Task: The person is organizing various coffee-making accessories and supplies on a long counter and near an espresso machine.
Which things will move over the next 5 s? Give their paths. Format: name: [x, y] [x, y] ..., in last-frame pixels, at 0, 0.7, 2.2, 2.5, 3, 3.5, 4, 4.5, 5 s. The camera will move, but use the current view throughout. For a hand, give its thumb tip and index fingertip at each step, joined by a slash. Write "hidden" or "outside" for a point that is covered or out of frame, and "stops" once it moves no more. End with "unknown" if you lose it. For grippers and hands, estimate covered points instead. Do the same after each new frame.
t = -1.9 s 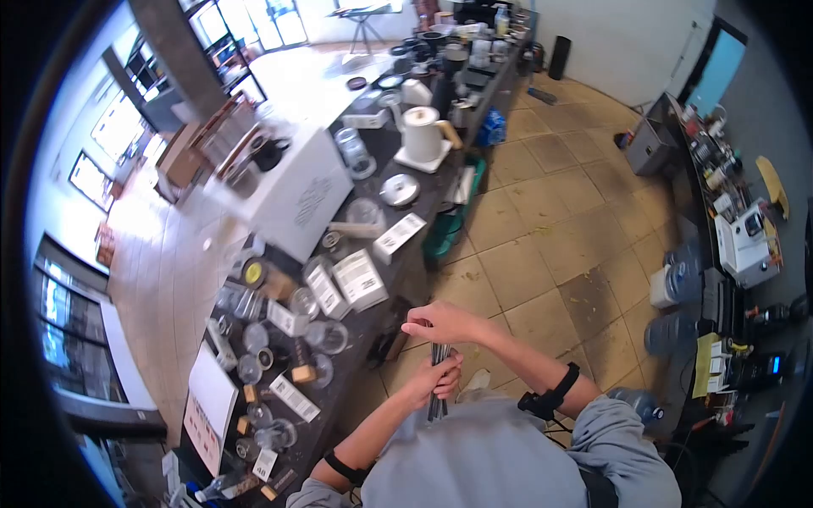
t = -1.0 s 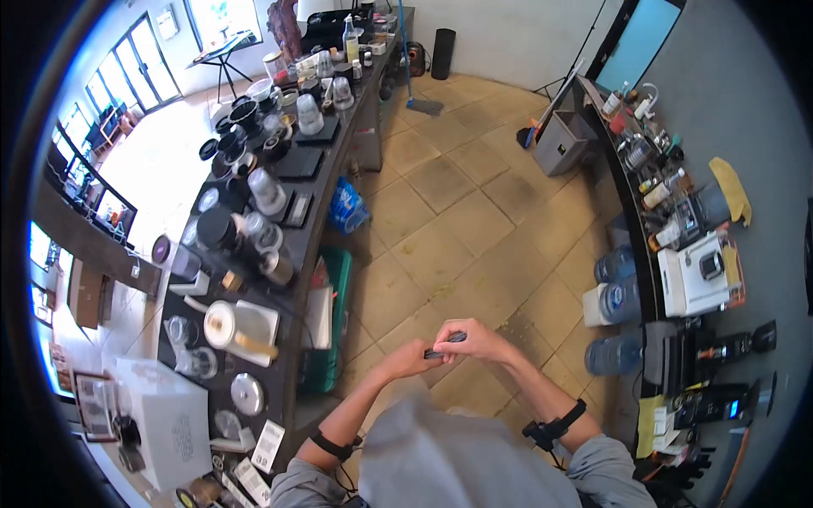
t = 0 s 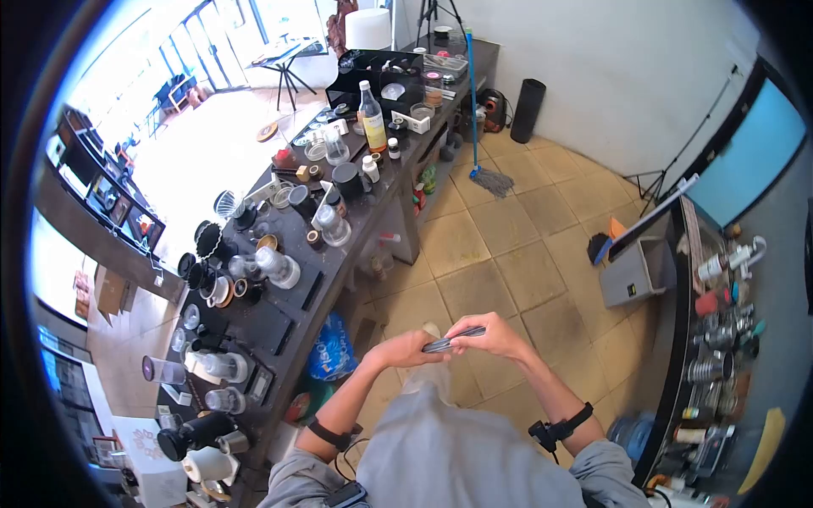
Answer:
bundle of dark wrapped straws: [448, 340] [411, 118] [343, 68] [344, 64] hidden hidden hidden hidden hidden
left hand: [443, 358]/[426, 355] [386, 118]/[386, 134] [340, 88]/[343, 95] [341, 99]/[344, 105] [342, 112]/[347, 117] [368, 173]/[365, 175] [445, 305]/[445, 310] [481, 419]/[483, 423] [497, 462]/[494, 465]
right hand: [453, 344]/[449, 339] [418, 112]/[412, 110] [343, 65]/[347, 66] [343, 60]/[345, 59] [346, 49]/[343, 49] [389, 36]/[381, 40] [413, 205]/[408, 215] [398, 298]/[403, 296] [344, 432]/[348, 425]

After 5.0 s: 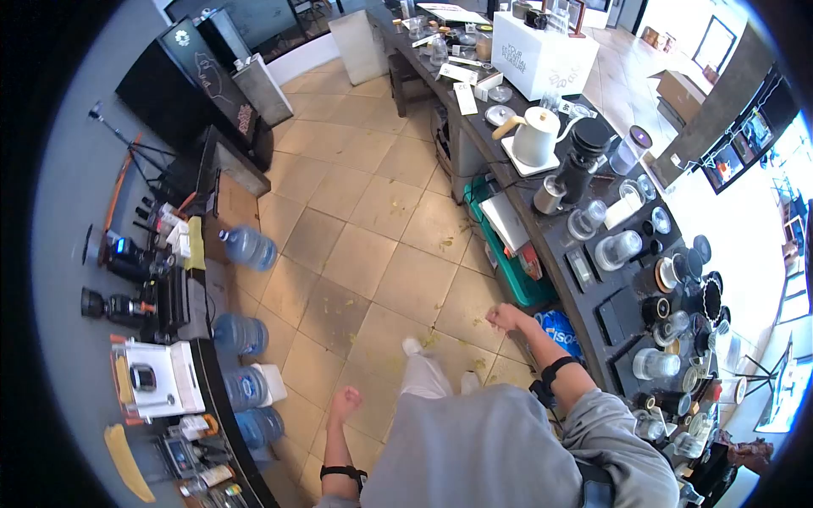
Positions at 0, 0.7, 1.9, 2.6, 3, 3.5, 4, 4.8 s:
white number sign 41: [459, 74] [459, 74] [472, 54] [466, 55] [460, 53] stops
left hand: [357, 398]/[357, 395] [330, 186]/[329, 184] [416, 33]/[415, 32] [446, 34]/[455, 31] stops
right hand: [490, 319]/[492, 324] [442, 193]/[442, 198] [456, 42]/[466, 42] [451, 44]/[468, 44] [448, 46]/[464, 43] [469, 52]/[476, 53] stops

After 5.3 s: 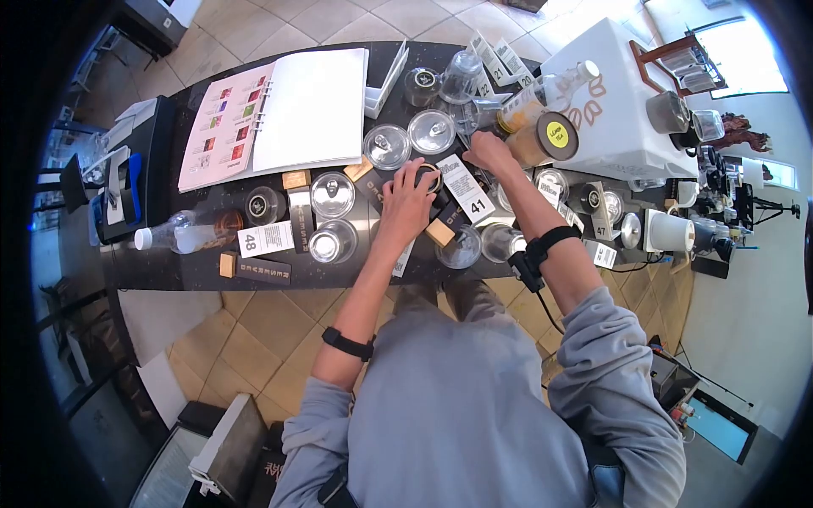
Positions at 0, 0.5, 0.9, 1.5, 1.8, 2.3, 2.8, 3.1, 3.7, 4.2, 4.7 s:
bundle of dark wrapped straws: [469, 147] [473, 149] [517, 182] [510, 355] [548, 400] [606, 417] [624, 447] [619, 464] [600, 499] outside outside
left hand: [431, 198]/[436, 173] [431, 197]/[432, 162] [443, 178]/[426, 145] [463, 249]/[477, 247] [524, 313]/[525, 326] [618, 345]/[604, 363] [633, 403]/[627, 406] [631, 425]/[620, 434] [602, 479]/[599, 476] [579, 498]/[578, 496] [579, 503]/[579, 500]
right hand: [466, 155]/[478, 149] [474, 160]/[484, 166] [503, 206]/[512, 209] [464, 353]/[470, 353] [495, 396]/[495, 395] [571, 404]/[561, 400] [596, 427]/[592, 420] [595, 441]/[593, 435] [569, 482]/[567, 477] outside outside

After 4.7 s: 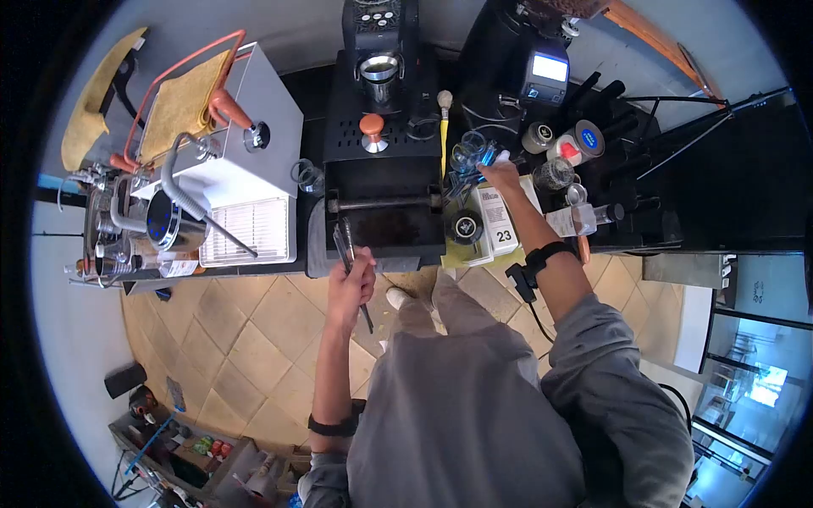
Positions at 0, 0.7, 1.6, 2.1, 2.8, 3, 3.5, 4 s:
bundle of dark wrapped straws: [353, 277] [375, 240] [361, 250] [367, 241] [411, 234] [432, 238] [450, 245] [413, 226]
single dark wrapped straw: hidden hidden [468, 181] [473, 180] [472, 179] [476, 176] [501, 159] [545, 164]
left hand: [366, 251]/[370, 266] [389, 218]/[394, 231] [371, 226]/[378, 239] [377, 221]/[386, 233] [437, 223]/[442, 233] [455, 235]/[459, 219] [469, 247]/[466, 209] [434, 211]/[436, 212]
right hand: [476, 167]/[495, 166] [474, 164]/[488, 167] [475, 164]/[482, 168] [477, 165]/[482, 174] [482, 160]/[482, 169] [484, 159]/[485, 168] [495, 152]/[498, 160] [530, 160]/[529, 171]

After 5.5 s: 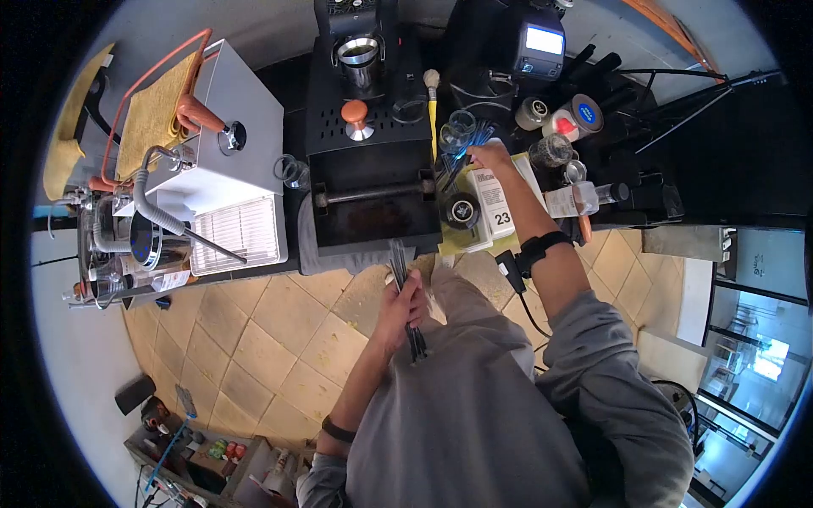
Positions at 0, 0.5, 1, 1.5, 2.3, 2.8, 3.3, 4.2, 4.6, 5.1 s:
bundle of dark wrapped straws: [408, 302] [403, 288] [390, 274] [376, 301] [384, 436] [259, 477] [188, 469] [170, 492] outside outside
single dark wrapped straw: [464, 160] [473, 162] [518, 184] hidden hidden hidden hidden hidden hidden hidden
left hand: [416, 273]/[416, 290] [412, 261]/[412, 277] [371, 240]/[397, 250] [347, 275]/[373, 271] [365, 417]/[379, 423] [241, 472]/[255, 466] [193, 478]/[194, 467] [173, 497]/[174, 492] outside outside
right hand: [464, 149]/[473, 160] [474, 155]/[481, 168] [506, 188]/[512, 206] [405, 346]/[422, 347] [328, 430]/[333, 424] [235, 473]/[241, 466] [167, 460]/[172, 457] [165, 491]/[167, 489] outside outside

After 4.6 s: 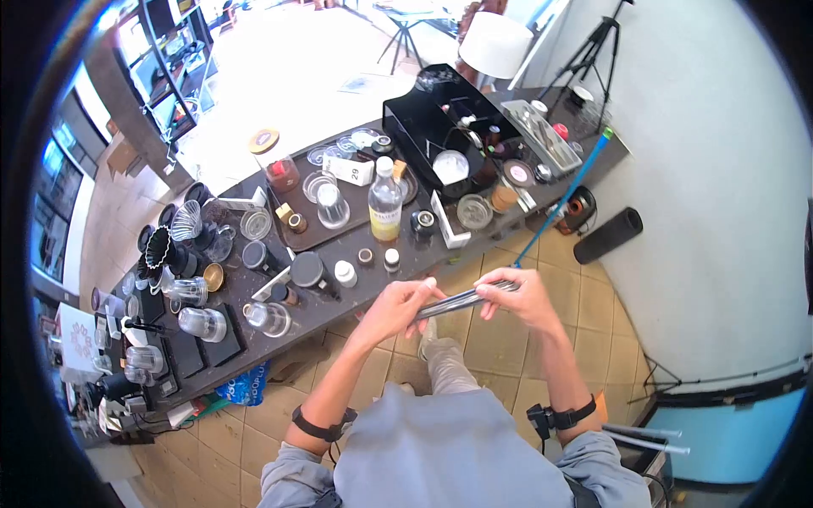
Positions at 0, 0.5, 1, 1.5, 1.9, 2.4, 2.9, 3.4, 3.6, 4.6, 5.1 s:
bundle of dark wrapped straws: [462, 300] [466, 53] [449, 70] [431, 86] hidden hidden hidden hidden hidden hidden hidden
left hand: [430, 282]/[440, 303] [381, 160]/[395, 170] [352, 156]/[366, 164] [347, 163]/[360, 169] [321, 187]/[337, 189] [298, 245]/[313, 243] [278, 407]/[290, 403] outside outside outside unknown
right hand: [485, 288]/[482, 286] [480, 45]/[481, 47] [453, 58]/[456, 61] [430, 81]/[433, 81] [441, 75]/[441, 73] [442, 43]/[441, 42] [307, 343]/[299, 339] [285, 494]/[285, 487] [271, 507]/[273, 502] outside outside

